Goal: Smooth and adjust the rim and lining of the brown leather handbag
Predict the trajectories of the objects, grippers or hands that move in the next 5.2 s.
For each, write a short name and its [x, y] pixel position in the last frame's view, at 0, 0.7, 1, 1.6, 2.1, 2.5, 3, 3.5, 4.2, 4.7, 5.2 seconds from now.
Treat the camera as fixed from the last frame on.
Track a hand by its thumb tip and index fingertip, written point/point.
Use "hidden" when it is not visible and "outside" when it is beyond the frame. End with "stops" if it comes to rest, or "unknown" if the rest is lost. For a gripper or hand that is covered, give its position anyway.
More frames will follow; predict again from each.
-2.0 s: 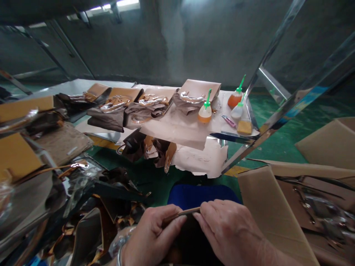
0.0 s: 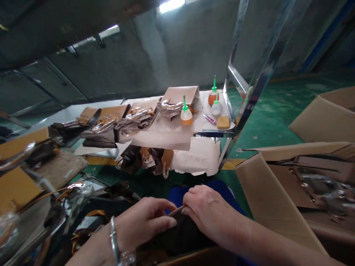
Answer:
brown leather handbag: [186, 242] [202, 247] [200, 249] [197, 247] [196, 250] [195, 253] [188, 253] [192, 252] [194, 249] [195, 247] [190, 237]
left hand: [177, 223]/[179, 224] [191, 211]/[188, 219] [188, 213]/[187, 221] [185, 214]/[186, 219] [183, 213]/[185, 218] [185, 215]/[184, 221] [183, 211]/[184, 218] [184, 214]/[187, 218] [185, 215]/[186, 223] [187, 223]/[186, 230] [207, 207]/[211, 210]
right hand: [185, 207]/[188, 212] [206, 207]/[208, 203] [205, 205]/[209, 207] [202, 196]/[204, 199] [202, 204]/[205, 206] [202, 207]/[205, 211] [200, 222]/[200, 223] [204, 202]/[207, 206] [203, 198]/[208, 200] [203, 197]/[207, 192] [195, 213]/[199, 209]

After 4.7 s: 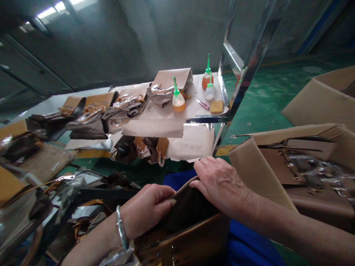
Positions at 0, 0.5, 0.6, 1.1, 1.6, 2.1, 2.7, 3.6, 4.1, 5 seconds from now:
brown leather handbag: [186, 225] [180, 217] [176, 209] [166, 222] [174, 240] [169, 239] [169, 242] [179, 231] [182, 226] [183, 168]
left hand: [178, 205]/[178, 211] [197, 189]/[202, 191] [189, 185]/[195, 182] [165, 206]/[175, 202] [179, 211]/[189, 206] [179, 205]/[185, 203] [174, 203]/[183, 199] [192, 202]/[196, 191] [193, 188]/[197, 187] [142, 148]/[164, 139]
right hand: [195, 180]/[198, 175] [185, 195]/[190, 192] [183, 215]/[191, 223] [203, 187]/[216, 192] [195, 189]/[196, 187] [188, 189]/[187, 187] [191, 181]/[193, 184] [194, 179]/[196, 181] [197, 181]/[200, 181] [185, 119]/[174, 122]

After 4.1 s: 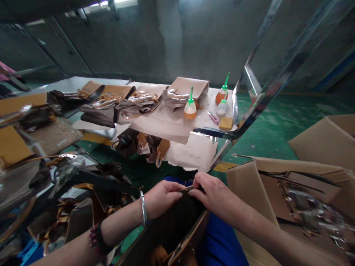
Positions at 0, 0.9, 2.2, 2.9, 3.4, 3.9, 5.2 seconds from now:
brown leather handbag: [169, 233] [185, 175] [172, 231] [172, 229] [172, 216] [176, 207] [183, 206]
left hand: [188, 197]/[192, 198] [154, 147]/[175, 144] [173, 188]/[178, 191] [171, 186]/[175, 190] [173, 188]/[180, 187] [172, 179]/[174, 183] [181, 181]/[176, 186]
right hand: [192, 191]/[196, 192] [197, 129]/[186, 129] [187, 180]/[188, 185] [185, 178]/[181, 176] [182, 176]/[182, 181] [189, 180]/[184, 180] [186, 180]/[182, 180]

